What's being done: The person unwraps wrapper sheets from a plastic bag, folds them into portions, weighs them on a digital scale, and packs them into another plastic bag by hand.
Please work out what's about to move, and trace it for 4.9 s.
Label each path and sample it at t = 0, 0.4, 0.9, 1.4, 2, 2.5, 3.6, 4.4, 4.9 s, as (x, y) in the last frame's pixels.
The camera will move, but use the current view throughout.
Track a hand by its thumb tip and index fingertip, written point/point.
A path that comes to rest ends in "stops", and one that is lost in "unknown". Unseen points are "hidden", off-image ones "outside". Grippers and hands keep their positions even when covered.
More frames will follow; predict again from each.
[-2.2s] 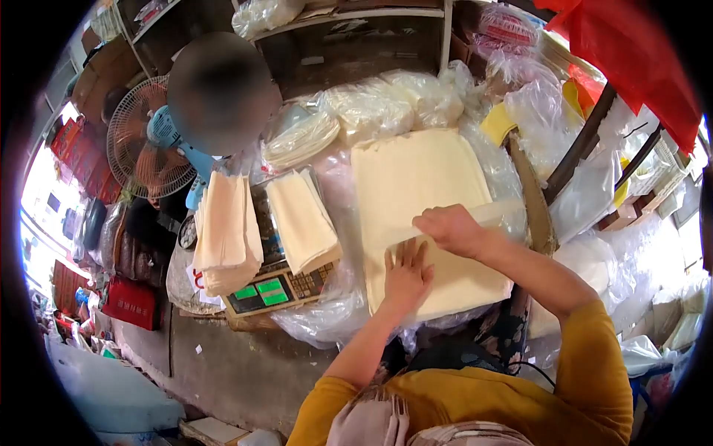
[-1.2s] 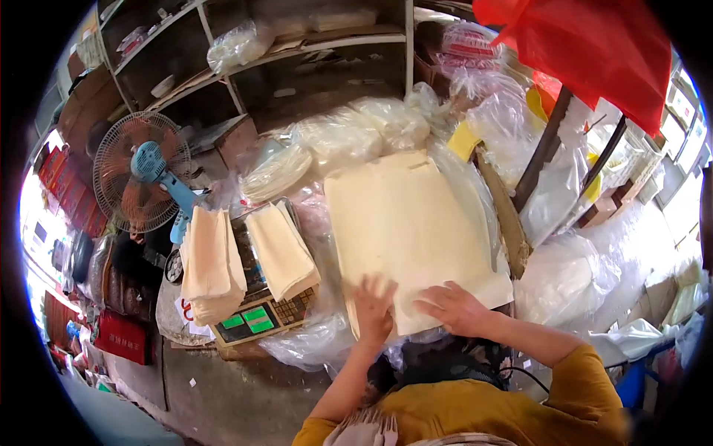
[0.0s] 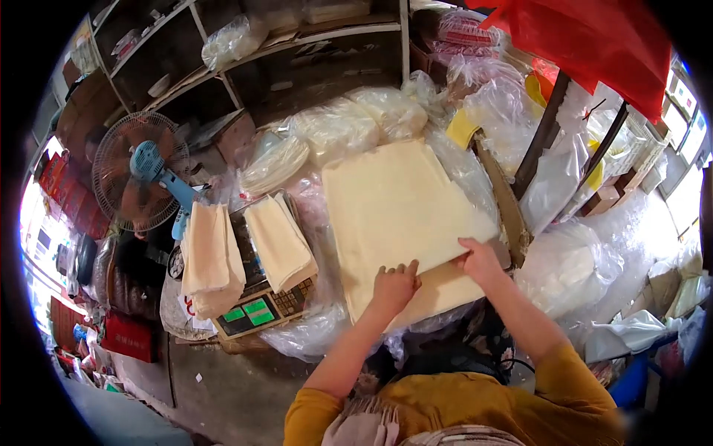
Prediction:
thin cream wrapper sheet: (414, 234) (400, 267) (407, 267) (406, 265) (405, 264) (410, 249) (403, 239) (383, 263) (274, 234)
left hand: (412, 284)/(412, 259) (393, 334)/(401, 333) (372, 228)/(370, 220) (350, 206)/(349, 199) (359, 216)/(356, 210) (384, 261)/(384, 245) (388, 247)/(368, 228) (359, 265)/(338, 239) (210, 265)/(191, 260)
right hand: (456, 243)/(449, 240) (465, 293)/(431, 287) (468, 302)/(440, 297) (469, 302)/(440, 296) (469, 302)/(440, 297) (454, 267)/(458, 262) (430, 241)/(427, 220) (402, 274)/(394, 247) (283, 232)/(282, 217)

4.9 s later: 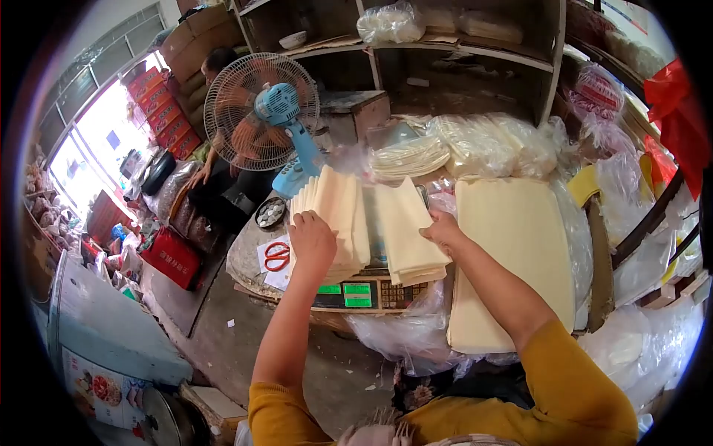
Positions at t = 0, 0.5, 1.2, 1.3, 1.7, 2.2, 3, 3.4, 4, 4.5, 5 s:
folded peach-tinted wrapper: (338, 215) (335, 216) (327, 209) (326, 209) (328, 207) (319, 213) (314, 212) (316, 207) (330, 209) (345, 213) (345, 213)
folded cream wrapper: hidden hidden hidden hidden hidden (348, 215) (334, 194) (353, 196) (410, 226) (409, 228) (416, 231)
left hand: (333, 233)/(314, 220) (321, 228)/(306, 221) (312, 222)/(298, 211) (311, 225)/(298, 210) (313, 217)/(306, 210) (314, 198)/(308, 197) (325, 188)/(328, 182) (321, 198)/(318, 192) (325, 201)/(323, 184) (418, 229)/(410, 211) (419, 231)/(412, 214)
right hand: (418, 228)/(419, 213) (391, 248)/(393, 226) (353, 219)/(358, 212) (348, 218)/(357, 209) (341, 208)/(341, 212) (346, 205)/(346, 209) (343, 212)/(347, 173) (380, 203)/(377, 169) (423, 225)/(423, 218) (422, 230)/(424, 206) (454, 247)/(449, 235)

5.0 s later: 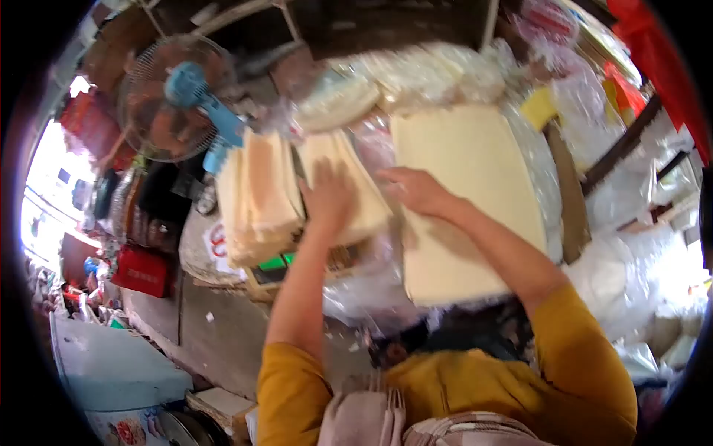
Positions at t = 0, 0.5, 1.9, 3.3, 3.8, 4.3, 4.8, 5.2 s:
thin cream wrapper sheet: (468, 195) (468, 195) (469, 191) (476, 210) (475, 209) (475, 249) (475, 232) (477, 221)
left hand: (349, 181)/(339, 163) (356, 213)/(355, 194) (435, 282)/(434, 279) (457, 252)/(446, 225) (438, 263)/(441, 251) (440, 281)/(434, 258) (442, 263)/(445, 240) (463, 224)/(453, 201)
right hand: (389, 193)/(383, 180) (445, 302)/(450, 290) (478, 215)/(483, 218) (519, 191)/(520, 188) (497, 248)/(495, 227) (521, 275)/(513, 269) (517, 269)/(518, 233) (518, 221)/(528, 200)

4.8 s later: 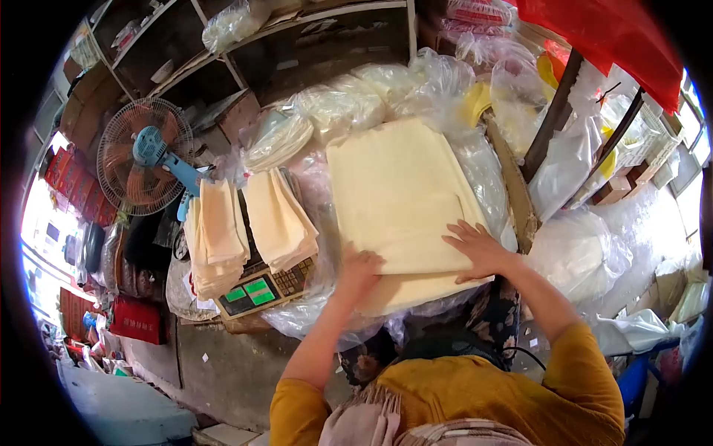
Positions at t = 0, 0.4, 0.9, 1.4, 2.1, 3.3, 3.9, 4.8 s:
thin cream wrapper sheet: (410, 240) (412, 229) (423, 233) (268, 211) (268, 214) hidden hidden hidden
folded peach-tinted wrapper: (223, 222) (223, 222) (223, 222) (220, 219) (211, 214) (226, 224) stops
left hand: (382, 275)/(379, 252) (397, 235)/(383, 215) (405, 266)/(403, 260) (207, 228)/(197, 226) (199, 220)/(189, 222) (252, 213)/(256, 220) (212, 208)/(209, 211) (200, 210)/(194, 193)
right hand: (457, 268)/(451, 233) (452, 221)/(459, 199) (434, 236)/(437, 216) (275, 205)/(276, 177) (267, 225)/(262, 202) (274, 209)/(271, 189) (269, 222)/(257, 205) (263, 224)/(259, 205)

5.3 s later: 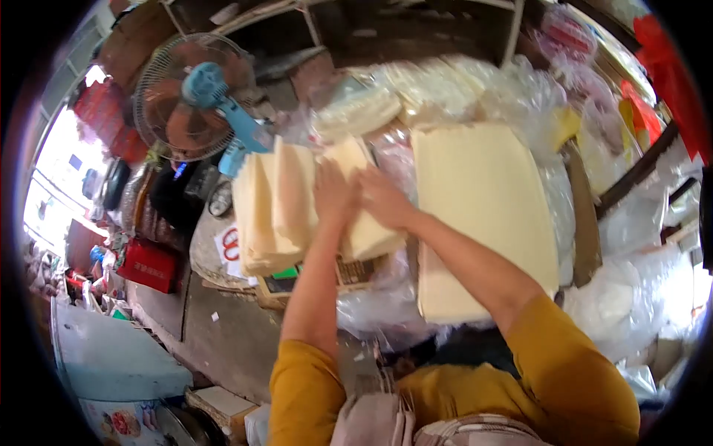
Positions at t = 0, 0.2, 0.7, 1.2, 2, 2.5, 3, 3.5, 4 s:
thin cream wrapper sheet: (485, 214) (485, 214) (489, 227) (510, 175) (500, 256) (495, 242) (488, 267) (491, 248) (497, 241)
left hand: (356, 175)/(330, 162) (361, 174)/(329, 160) (417, 268)/(424, 258) (475, 300)/(478, 276) (460, 273)/(449, 250) (464, 284)/(467, 259) (452, 289)/(440, 265) (473, 290)/(471, 266) (474, 236)/(466, 214)
right hand: (369, 198)/(363, 178) (441, 257)/(434, 247) (482, 273)/(483, 276) (551, 210)/(550, 200) (555, 239)/(558, 237) (515, 262)/(519, 241) (531, 309)/(520, 298) (524, 276)/(534, 245) (530, 237)/(537, 222)

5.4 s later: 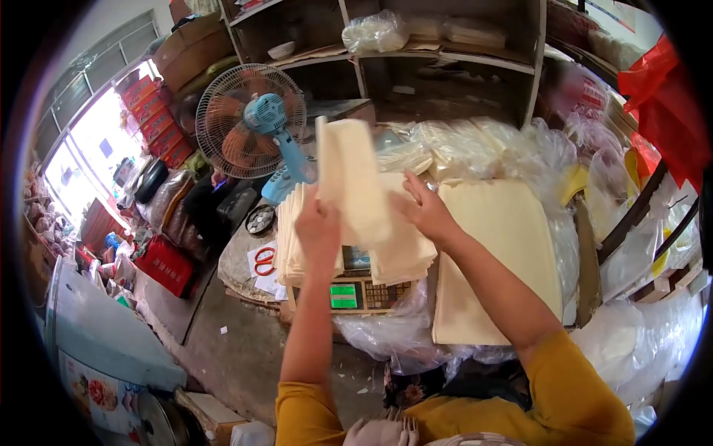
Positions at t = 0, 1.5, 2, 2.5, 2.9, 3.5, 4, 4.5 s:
thin cream wrapper sheet: (498, 254) (498, 254) (507, 260) (533, 252) (513, 285) (498, 287) stops
folded peach-tinted wrapper: (353, 182) (392, 223) stops
left hand: (330, 206)/(319, 186) (412, 258)/(411, 233) (478, 316)/(474, 296) (485, 311)/(476, 289) (456, 313)/(456, 298) (472, 326)/(473, 299) (462, 308)/(444, 283) (485, 317)/(482, 293)
right hand: (397, 208)/(409, 178) (454, 340)/(455, 338) (491, 306)/(485, 295) (531, 312)/(526, 296) (555, 303)/(557, 301) (514, 303)/(513, 283) (525, 327)/(520, 314) (527, 307)/(538, 281)

